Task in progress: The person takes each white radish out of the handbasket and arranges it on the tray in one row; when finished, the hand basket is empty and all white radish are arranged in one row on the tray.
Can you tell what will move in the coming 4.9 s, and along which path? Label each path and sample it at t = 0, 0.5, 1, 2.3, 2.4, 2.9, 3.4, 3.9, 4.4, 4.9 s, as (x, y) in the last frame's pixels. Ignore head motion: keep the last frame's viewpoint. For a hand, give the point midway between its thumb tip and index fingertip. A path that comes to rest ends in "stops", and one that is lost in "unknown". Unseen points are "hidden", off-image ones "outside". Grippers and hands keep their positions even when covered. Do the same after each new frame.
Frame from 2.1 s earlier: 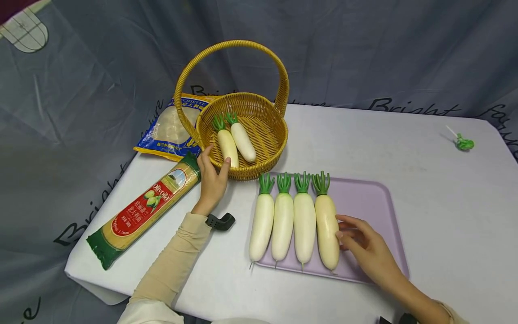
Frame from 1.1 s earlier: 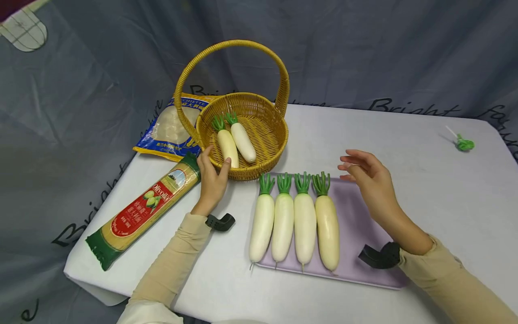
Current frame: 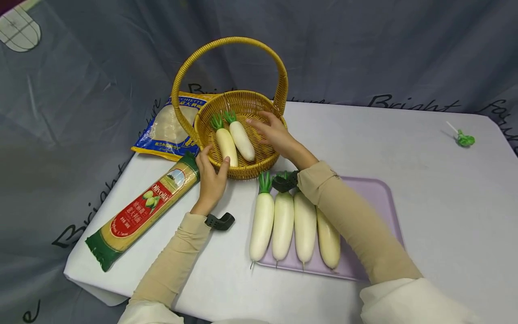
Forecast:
white radish with green top: (241, 140) (241, 140) (240, 139) (240, 138) (240, 138) (240, 137) (235, 130) (242, 118) (304, 141) (348, 198)
right hand: (257, 115) (252, 128) (253, 131) (250, 138) (250, 139) (247, 140) (246, 134) (257, 122) (324, 150) (368, 210)

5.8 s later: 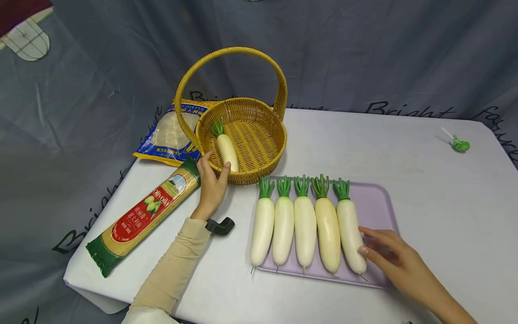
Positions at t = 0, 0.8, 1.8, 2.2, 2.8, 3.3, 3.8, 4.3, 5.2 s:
white radish with green top: (350, 232) (352, 221) stops
right hand: (366, 240) (353, 206) (262, 137) (248, 125) (236, 129) (238, 143) (236, 147) stops

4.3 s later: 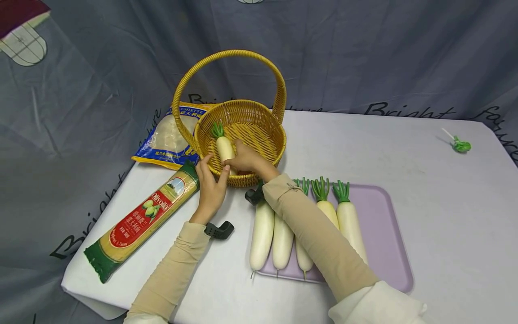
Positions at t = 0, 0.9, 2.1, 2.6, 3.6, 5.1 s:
cream-white radish with green top: (226, 153) (225, 152) (228, 137) (257, 145) (378, 232) hidden
right hand: (233, 151) (231, 148) (238, 134) (271, 143) (393, 230) unknown

